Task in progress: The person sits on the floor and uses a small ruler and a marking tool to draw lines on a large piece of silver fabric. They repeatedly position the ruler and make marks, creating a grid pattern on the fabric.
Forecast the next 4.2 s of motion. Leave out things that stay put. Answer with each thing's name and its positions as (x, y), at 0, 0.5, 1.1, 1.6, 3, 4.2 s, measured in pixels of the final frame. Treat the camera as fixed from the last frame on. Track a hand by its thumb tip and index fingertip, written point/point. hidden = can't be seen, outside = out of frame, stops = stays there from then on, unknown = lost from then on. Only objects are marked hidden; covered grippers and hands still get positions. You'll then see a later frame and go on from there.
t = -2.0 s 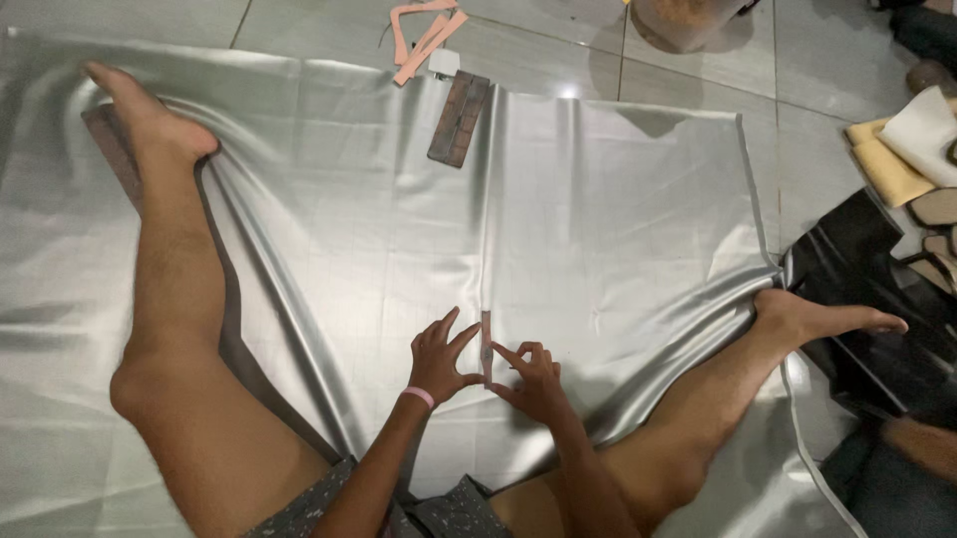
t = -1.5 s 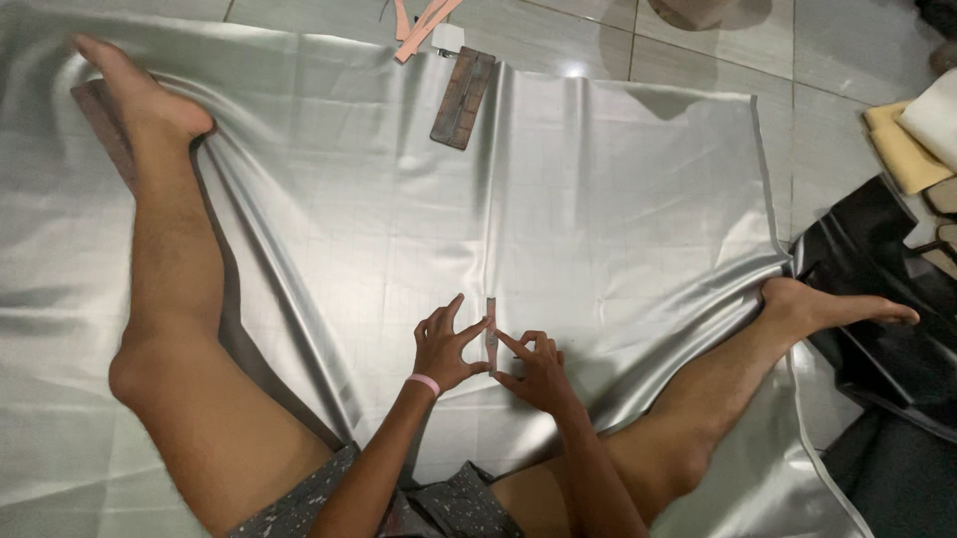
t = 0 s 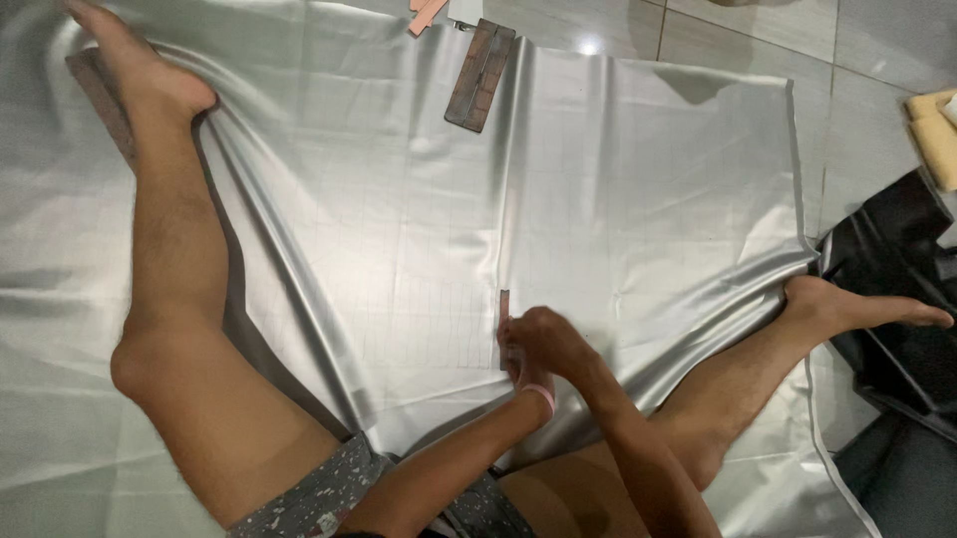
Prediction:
thin dark marking tool: hidden (517, 293) (499, 362) (507, 350) hidden hidden
left hand: (509, 358)/(519, 337) (496, 359)/(503, 334) (489, 357)/(488, 329) (488, 362)/(489, 334) (508, 371)/(508, 311) (523, 367)/(527, 336)
right hand: (512, 328)/(518, 333) (532, 291)/(525, 293) (516, 371)/(504, 367) (529, 356)/(515, 350) (517, 379)/(521, 332) (563, 317)/(566, 307)

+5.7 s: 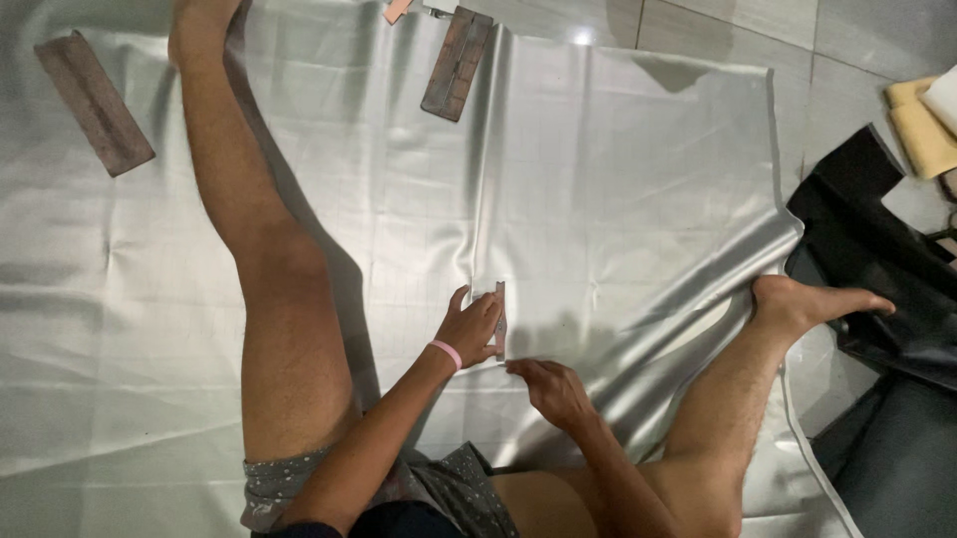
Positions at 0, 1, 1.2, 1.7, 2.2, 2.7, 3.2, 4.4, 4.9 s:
small pink ruler template: (501, 321) (498, 318) (509, 325) (519, 322) (518, 319) stops
thin dark marking tool: (507, 363) (507, 318) hidden hidden hidden hidden hidden hidden (527, 285)
left hand: (499, 351)/(499, 307) (498, 351)/(491, 320) (509, 360)/(504, 322) (516, 349)/(512, 295) (516, 351)/(515, 300) (519, 354)/(514, 301) (517, 353)/(514, 301) (535, 362)/(537, 347) (535, 338)/(527, 314)
right hand: (524, 367)/(512, 366) (529, 325)/(516, 320) (551, 318)/(544, 314) (519, 361)/(528, 310) (520, 360)/(525, 310) (517, 359)/(523, 310) (518, 354)/(522, 308) (514, 343)/(516, 343) (547, 281)/(538, 283)

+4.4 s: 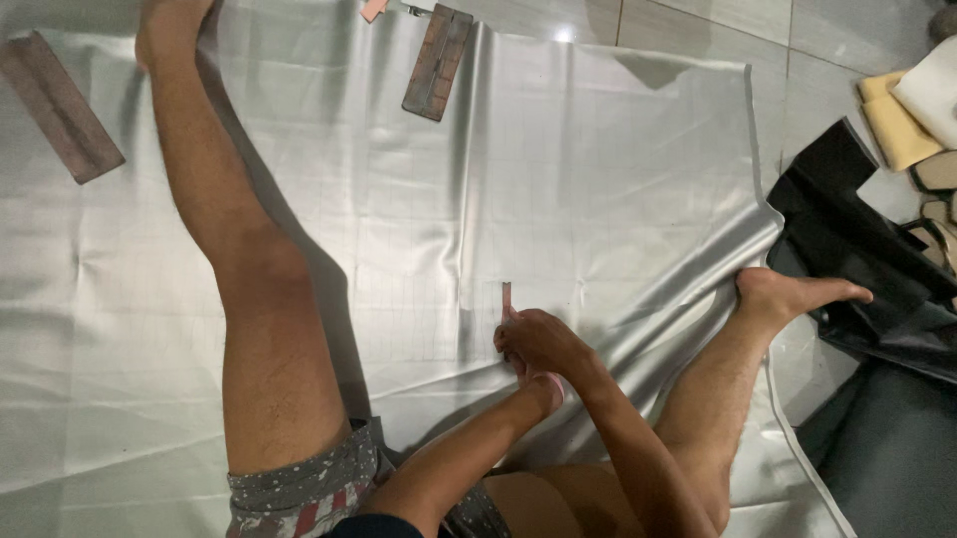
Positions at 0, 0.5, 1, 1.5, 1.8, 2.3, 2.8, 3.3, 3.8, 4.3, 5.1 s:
small pink ruler template: (507, 309) (508, 313) (509, 319) (512, 319) (513, 320) (529, 315) (526, 315) (516, 312) (509, 317) (510, 328) (495, 331)
thin dark marking tool: hidden (515, 285) (520, 366) (523, 326) (523, 322) (553, 333) hidden hidden hidden hidden hidden
left hand: (525, 362)/(526, 347) (524, 337)/(516, 314) (510, 348)/(508, 317) (512, 352)/(509, 314) (513, 354)/(509, 312) (524, 360)/(514, 298) (92, 381)/(34, 385) (320, 35)/(333, 50) (291, 39)/(319, 63) (293, 71)/(357, 68) (487, 368)/(482, 306)
right hand: (504, 343)/(506, 343) (535, 281)/(525, 282) (541, 377)/(521, 370) (539, 330)/(532, 323) (543, 324)/(531, 324) (528, 350)/(541, 306) (520, 347)/(533, 310) (510, 330)/(526, 304) (507, 346)/(520, 316) (499, 356)/(516, 330) (497, 372)/(502, 327)

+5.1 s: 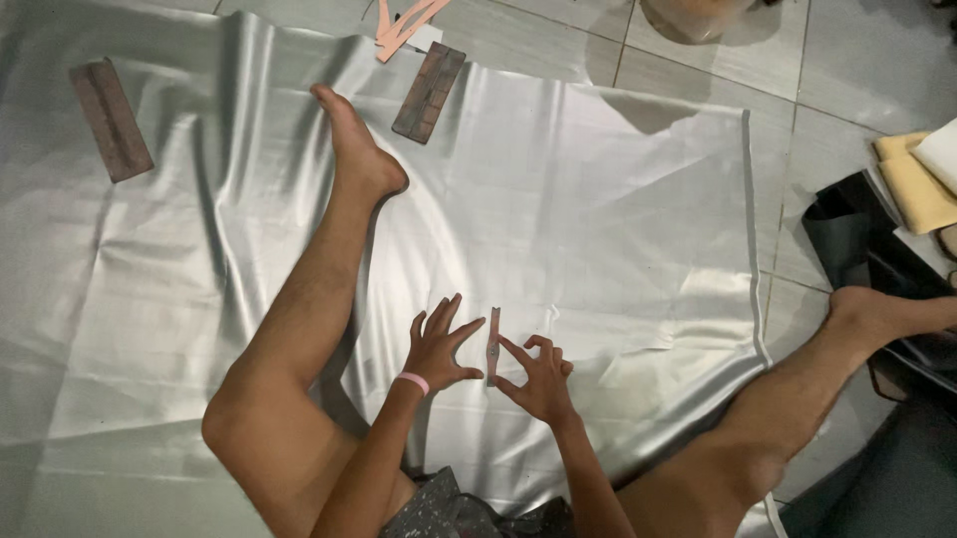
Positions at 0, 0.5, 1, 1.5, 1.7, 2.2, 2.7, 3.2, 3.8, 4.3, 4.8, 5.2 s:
small pink ruler template: (493, 347) (494, 339) (492, 338) (494, 336) (491, 341) (489, 326) (492, 331) (495, 328) (492, 338) (498, 339) (511, 344) (512, 342)
thin dark marking tool: hidden hidden hidden hidden hidden hidden hidden (507, 302) (497, 383) (507, 345) hidden hidden
left hand: (482, 381)/(482, 321) (492, 381)/(489, 318) (493, 378)/(489, 316) (488, 370)/(492, 317) (374, 142)/(373, 134) (309, 82)/(358, 85) (307, 80)/(351, 94) (313, 84)/(354, 96) (492, 369)/(492, 328) (494, 374)/(493, 323) (507, 382)/(511, 327) (510, 381)/(512, 324)
right hand: (493, 387)/(501, 343) (493, 378)/(500, 336) (493, 374)/(500, 333) (493, 386)/(500, 335) (490, 387)/(499, 338) (539, 319)/(546, 305) (498, 372)/(495, 373) (523, 298)/(516, 297) (517, 386)/(502, 382) (524, 346)/(513, 343) (540, 354)/(541, 342) (537, 357)/(549, 332)

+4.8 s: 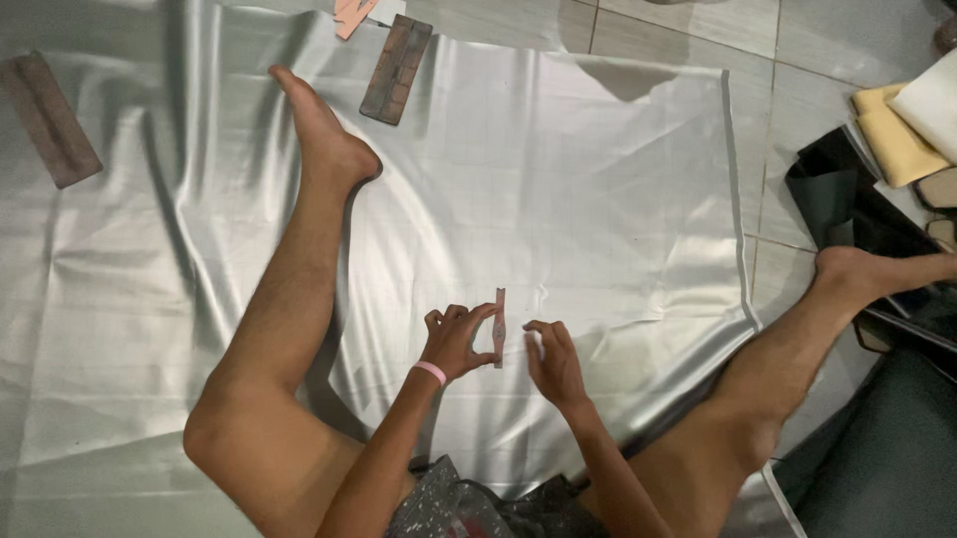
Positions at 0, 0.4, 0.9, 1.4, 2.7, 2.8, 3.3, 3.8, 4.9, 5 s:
small pink ruler template: (499, 329) (500, 326) (504, 318) (506, 325) (509, 323) (510, 323) (515, 322) (521, 322) stops
thin dark marking tool: hidden hidden hidden hidden (525, 337) (521, 331) (527, 315) hidden hidden (531, 285)
left hand: (497, 366)/(498, 312) (501, 366)/(499, 308) (502, 348)/(508, 324) (503, 346)/(512, 322) (508, 356)/(506, 317) (509, 357)/(507, 316) (514, 359)/(510, 315) (519, 357)/(517, 314) (519, 347)/(529, 327) (533, 354)/(537, 332)
right hand: (529, 336)/(530, 324) (527, 339)/(536, 313) (513, 349)/(505, 343) (522, 288)/(511, 288) (540, 344)/(531, 338) (540, 341)/(529, 333) (551, 321)/(541, 318) (573, 328)/(566, 330) (547, 284)/(533, 284) (551, 283)/(535, 283)

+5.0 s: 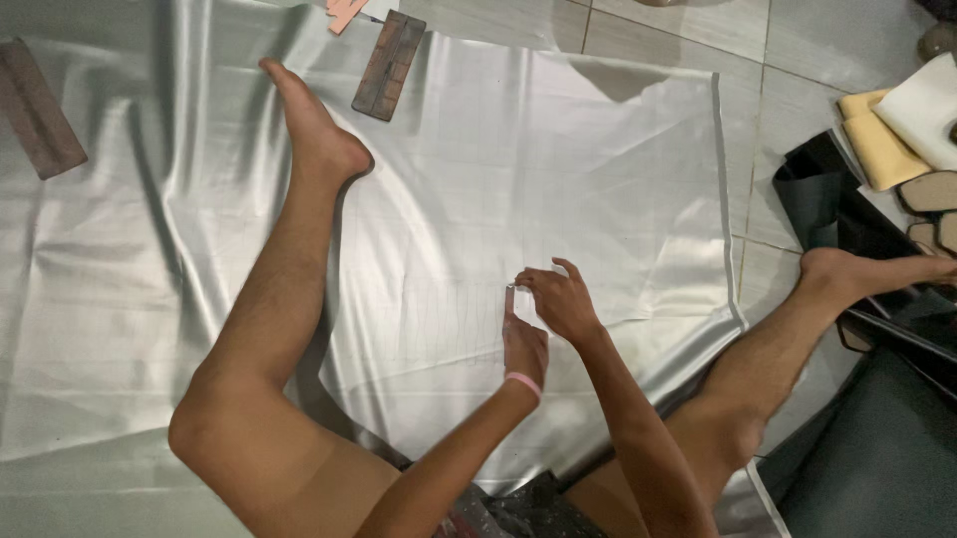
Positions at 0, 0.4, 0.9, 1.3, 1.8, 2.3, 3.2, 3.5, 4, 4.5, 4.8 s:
thin dark marking tool: (516, 285) (523, 307) (531, 333) (517, 325) (536, 331) (538, 328) (531, 295) (529, 284) (523, 363) (529, 336) (528, 329)
left hand: (518, 355)/(522, 333) (498, 354)/(501, 322) (508, 357)/(500, 309) (507, 357)/(500, 310) (517, 359)/(511, 313) (518, 359)/(512, 308) (520, 352)/(528, 332) (528, 337)/(527, 325) (519, 355)/(510, 326) (515, 359)/(509, 329) (518, 356)/(513, 319)
right hand: (536, 285)/(521, 284) (533, 321)/(519, 311) (554, 345)/(539, 336) (537, 328)/(527, 325) (565, 329)/(551, 329) (566, 325)/(555, 326) (545, 289)/(527, 291) (550, 281)/(538, 282) (546, 372)/(530, 367) (548, 337)/(545, 330) (547, 334)/(541, 330)

